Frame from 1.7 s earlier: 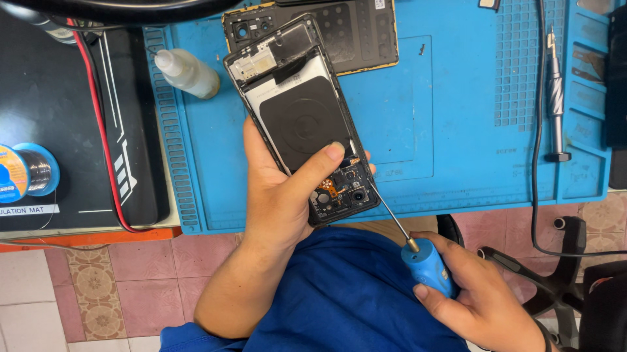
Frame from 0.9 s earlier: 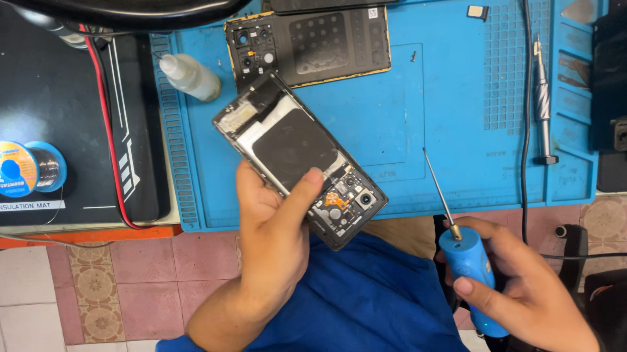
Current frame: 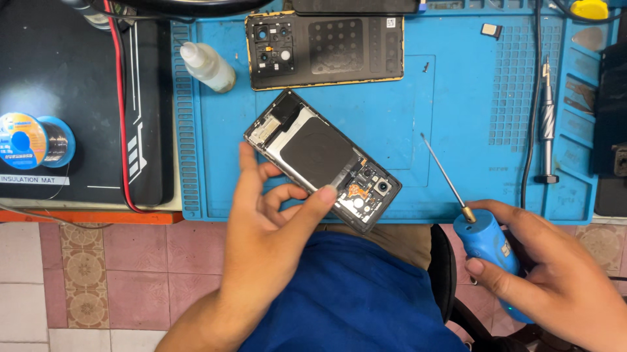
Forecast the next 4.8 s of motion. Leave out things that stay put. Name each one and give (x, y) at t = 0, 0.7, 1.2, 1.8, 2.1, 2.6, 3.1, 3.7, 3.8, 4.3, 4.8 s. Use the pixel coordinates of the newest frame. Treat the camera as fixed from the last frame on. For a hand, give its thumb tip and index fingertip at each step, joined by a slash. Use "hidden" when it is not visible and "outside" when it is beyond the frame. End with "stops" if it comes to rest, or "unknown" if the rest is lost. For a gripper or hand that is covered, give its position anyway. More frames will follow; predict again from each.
blue rotary glue remover tool with metal rod: (490, 252) (489, 257) (482, 259) (487, 258) (486, 259) (481, 254) (479, 251) (476, 242) (480, 242) (477, 238) (472, 231)
left hand: (328, 196)/(257, 135) (393, 267)/(407, 206) (397, 261)/(411, 199) (395, 262)/(415, 202) (393, 259)/(410, 203) (394, 251)/(409, 196) (396, 246)/(411, 192) (396, 244)/(410, 189) stops
right hand: (473, 272)/(472, 209) (473, 273)/(480, 214) (468, 279)/(471, 220) (485, 283)/(474, 221) (483, 286)/(471, 222) (474, 280)/(471, 216) (469, 276)/(468, 212) (467, 267)/(464, 201) (473, 269)/(464, 201) (467, 265)/(463, 199) (461, 257)/(458, 191)

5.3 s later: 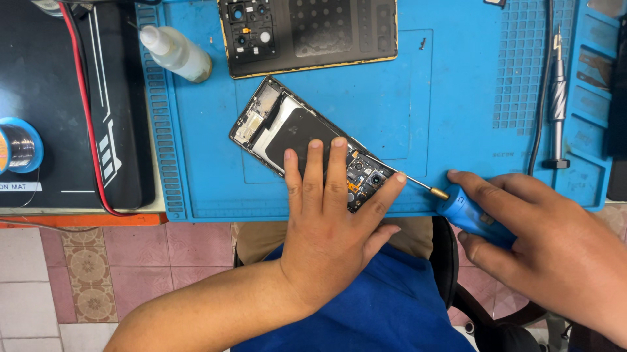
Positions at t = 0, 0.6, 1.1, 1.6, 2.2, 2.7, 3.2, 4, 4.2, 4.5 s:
opened smartphone with exposed internals: (313, 150) (314, 148) (313, 149) (313, 149) (313, 148) (312, 147) (313, 148) (321, 143) (322, 141) (322, 136)
blue rotary glue remover tool with metal rod: (473, 215) (493, 199) (489, 198) (486, 199) (488, 195) (484, 193) (480, 192) (473, 269) (503, 250) (512, 247)
left hand: (396, 230)/(406, 174) (402, 225)/(419, 168) (398, 225)/(415, 168) (398, 224)/(415, 168) (397, 221)/(414, 166) (396, 216)/(417, 163) (403, 227)/(411, 165) (378, 215)/(334, 164) (377, 215)/(336, 158) (377, 206)/(332, 148)
right hand: (461, 243)/(451, 174) (489, 228)/(467, 159) (487, 227)/(464, 160) (478, 226)/(457, 157) (478, 223)/(457, 151) (457, 219)/(455, 151) (463, 220)/(457, 154) (460, 292)/(462, 239) (485, 274)/(490, 221) (492, 260)/(509, 212)

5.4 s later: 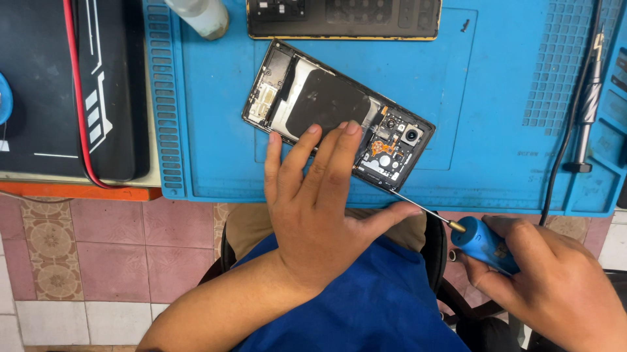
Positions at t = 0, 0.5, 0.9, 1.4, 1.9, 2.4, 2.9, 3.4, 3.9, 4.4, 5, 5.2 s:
blue rotary glue remover tool with metal rod: (489, 246) (480, 243) (474, 239) (473, 238) (465, 238) (459, 238) (467, 238) (460, 239) (475, 240) (468, 239) (463, 237) (463, 237)
right hand: (472, 268)/(496, 221) (463, 264)/(491, 227) (457, 261)/(483, 225) (457, 261)/(482, 224) (446, 257)/(475, 224) (442, 256)/(470, 220) (451, 260)/(480, 224) (444, 260)/(470, 224) (458, 261)/(485, 223) (453, 259)/(480, 220) (448, 259)/(477, 223) (448, 258)/(475, 221)

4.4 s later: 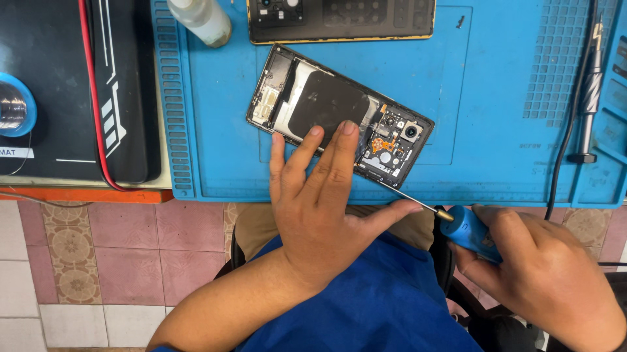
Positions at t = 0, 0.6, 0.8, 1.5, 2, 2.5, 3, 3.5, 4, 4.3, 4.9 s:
blue rotary glue remover tool with metal rod: (476, 235) (471, 233) (470, 233) (466, 233) (460, 231) (469, 242) (505, 225) (484, 226) (483, 226) (479, 229) (472, 230)
left hand: (423, 207)/(350, 133) (424, 208)/(351, 134) (422, 208)/(349, 134) (421, 208)/(350, 134) (424, 208)/(350, 134) (422, 221)/(349, 136) (418, 199)/(345, 135) (419, 201)/(346, 134) (418, 201)/(347, 135) (421, 206)/(346, 134) (327, 168)/(286, 86)
right hand: (461, 256)/(488, 216) (456, 255)/(484, 219) (456, 255)/(483, 216) (450, 252)/(475, 214) (443, 252)/(470, 211) (454, 259)/(480, 220) (488, 239)/(512, 205) (467, 247)/(492, 208) (462, 248)/(492, 211) (461, 249)/(490, 212) (460, 244)/(483, 206)

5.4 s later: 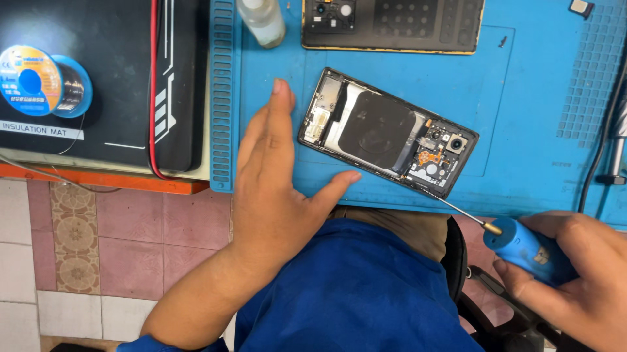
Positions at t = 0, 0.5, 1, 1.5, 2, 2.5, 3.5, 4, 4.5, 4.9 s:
opened smartphone with exposed internals: (388, 134) (426, 153) (427, 156) (417, 156) (419, 158) (419, 157) (421, 157) (421, 157) (406, 152) (393, 149)
blue rotary glue remover tool with metal rod: (526, 250) (517, 271) (486, 292) (560, 210) (527, 197) (527, 196) (545, 154) (550, 145) (563, 155) (561, 155)
left hand: (354, 177)/(279, 86) (375, 190)/(322, 121) (373, 203)/(347, 124) (419, 224)/(422, 149) (441, 233)/(444, 139) (439, 236)/(449, 138) (437, 230)/(443, 139) (428, 213)/(426, 135) (372, 201)/(394, 141) (338, 187)/(376, 126)
right hand: (499, 264)/(524, 222) (503, 282)/(506, 239) (486, 293)/(474, 253) (542, 238)/(551, 170) (510, 226)/(513, 137) (510, 225)/(509, 145) (546, 177)/(529, 112) (548, 174)/(529, 111) (549, 186)/(556, 112) (545, 188)/(547, 118)

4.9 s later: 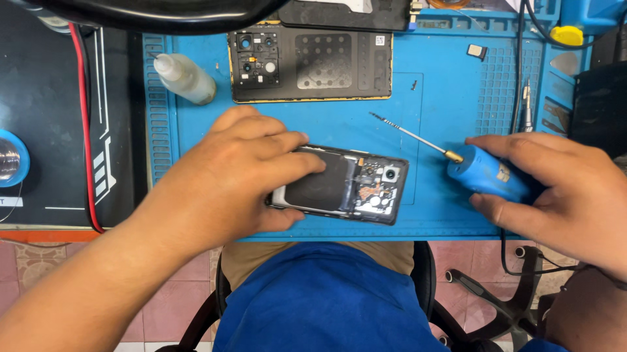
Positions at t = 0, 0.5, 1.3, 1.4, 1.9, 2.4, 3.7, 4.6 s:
opened smartphone with exposed internals: (335, 183) (319, 181) (321, 182) (321, 183) (321, 182) stops
blue rotary glue remover tool with metal rod: (488, 174) (464, 172) (478, 196) (478, 201) (476, 202) (476, 201) (467, 257) (464, 259)
left hand: (289, 222)/(314, 165) (363, 243)/(342, 186) (388, 251)/(362, 183) (391, 251)/(365, 180) (399, 252)/(371, 173) (401, 250)/(348, 163) (402, 286)/(422, 196) (406, 281)/(411, 189)
right hand: (479, 205)/(472, 141) (450, 199)/(442, 139) (476, 220)/(466, 159) (475, 225)/(465, 165) (473, 226)/(465, 167) (474, 226)/(467, 166) (460, 284)/(467, 231) (459, 284)/(468, 234)

